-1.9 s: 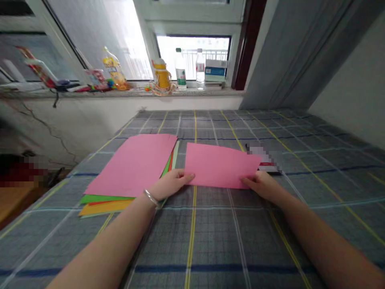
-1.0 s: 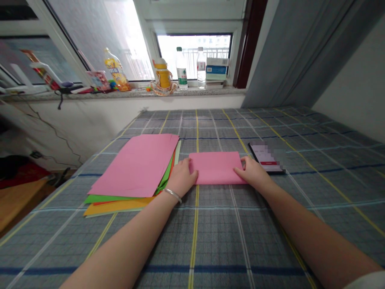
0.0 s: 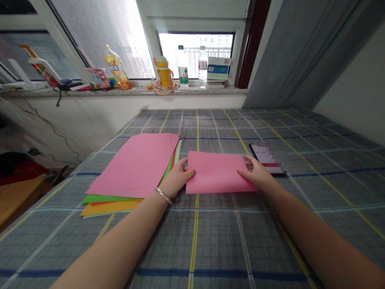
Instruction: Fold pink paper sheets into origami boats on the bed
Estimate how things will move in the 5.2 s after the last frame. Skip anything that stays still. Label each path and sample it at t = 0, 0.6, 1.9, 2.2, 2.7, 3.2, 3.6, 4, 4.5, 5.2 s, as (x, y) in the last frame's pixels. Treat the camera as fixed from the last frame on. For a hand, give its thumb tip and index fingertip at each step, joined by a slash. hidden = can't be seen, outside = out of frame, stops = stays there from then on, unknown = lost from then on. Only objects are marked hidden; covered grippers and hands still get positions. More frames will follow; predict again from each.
pink paper sheet: (219, 173) (217, 178) (218, 179) (218, 179) (220, 179) (221, 180) (221, 181) (221, 181) (221, 178) (218, 174)
left hand: (197, 171)/(196, 160) (193, 173)/(189, 159) (193, 161)/(193, 162) (193, 161)/(193, 163) (197, 163)/(193, 158) (197, 164)/(193, 157) (196, 164)/(191, 153) (196, 163)/(194, 157) (197, 163)/(199, 159) (197, 160)/(198, 157)
right hand: (237, 169)/(243, 156) (236, 171)/(241, 156) (243, 164)/(240, 167) (243, 163)/(239, 163) (245, 161)/(245, 161) (246, 161)/(244, 157) (246, 161)/(245, 155) (244, 161)/(244, 156) (239, 161)/(237, 161) (235, 163)/(233, 161)

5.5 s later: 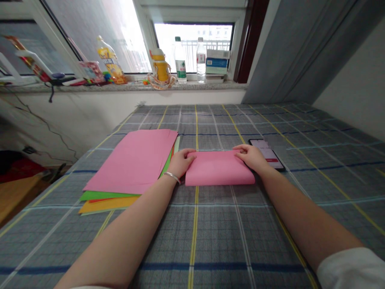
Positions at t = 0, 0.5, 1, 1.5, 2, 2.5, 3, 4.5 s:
left hand: (195, 156)/(196, 153) (196, 159)/(197, 156) (199, 159)/(202, 157) (201, 164)/(209, 160) (212, 170)/(212, 159) (212, 172)/(212, 160) (217, 177)/(213, 160) (207, 185)/(199, 166)
right hand: (236, 155)/(233, 151) (234, 157)/(232, 155) (232, 159)/(221, 156) (221, 170)/(217, 156) (217, 170)/(215, 158) (215, 181)/(213, 158) (214, 183)/(213, 159) (233, 184)/(232, 164)

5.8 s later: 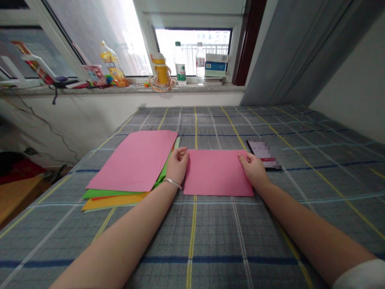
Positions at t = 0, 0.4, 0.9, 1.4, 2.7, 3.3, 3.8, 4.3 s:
left hand: (190, 153)/(187, 149) (195, 154)/(193, 160) (194, 154)/(192, 151) (201, 164)/(202, 156) (193, 151)/(184, 144) (191, 150)/(188, 151) stops

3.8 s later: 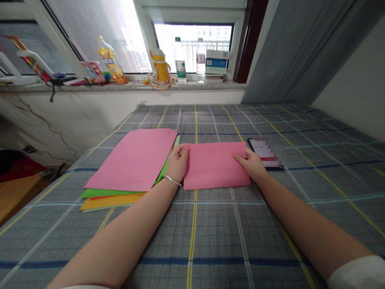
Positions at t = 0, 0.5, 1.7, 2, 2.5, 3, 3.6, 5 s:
left hand: (190, 148)/(190, 146) (190, 149)/(189, 147) (195, 155)/(197, 155) (195, 156)/(197, 157) (205, 162)/(214, 158) (215, 173)/(216, 159) (215, 174)/(217, 160) (206, 193)/(207, 165)
right hand: (232, 156)/(232, 151) (234, 153)/(232, 152) (230, 155)/(229, 154) (230, 157)/(219, 156) (220, 166)/(217, 156) (218, 174)/(216, 156) (218, 177)/(215, 157) (227, 191)/(221, 159)

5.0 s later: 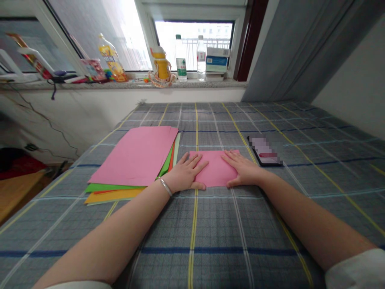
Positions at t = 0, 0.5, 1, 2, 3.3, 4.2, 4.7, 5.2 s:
pink paper sheet: (217, 168) (217, 168) (217, 166) (216, 164) (212, 156) (214, 161) (216, 162) (219, 162)
left hand: (206, 188)/(207, 162) (209, 185)/(200, 161) (216, 188)/(219, 178) (217, 181)/(213, 181) (207, 167)/(206, 167) (217, 177)/(212, 178) (216, 178)/(213, 178) (214, 175)/(210, 175)
right hand: (227, 187)/(221, 156) (227, 186)/(222, 159) (227, 186)/(220, 179) (225, 177)/(225, 179) (247, 167)/(245, 168) (218, 178)/(221, 180) (224, 179)/(225, 181) (229, 177)/(228, 179)

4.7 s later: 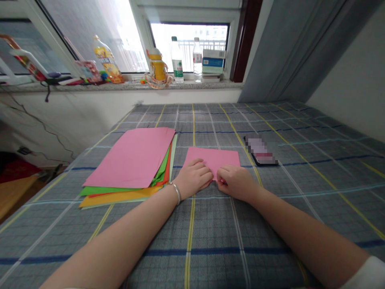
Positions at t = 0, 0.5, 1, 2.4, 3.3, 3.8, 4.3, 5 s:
pink paper sheet: (213, 163) (216, 162) (214, 159) (215, 159) (218, 158) (217, 158) (214, 159) (206, 157)
left hand: (213, 178)/(209, 179) (210, 175)/(206, 176) (207, 172)/(207, 172) (210, 174)/(208, 173) (202, 171)/(198, 171) (189, 171)/(189, 170) (202, 172)/(207, 167) (193, 168)/(196, 161)
right hand: (221, 179)/(221, 182) (225, 177)/(225, 180) (216, 178)/(214, 164) (218, 176)/(220, 177) (223, 170)/(226, 173) (225, 171)/(224, 173) (227, 172)/(224, 173) (238, 165)/(237, 164)

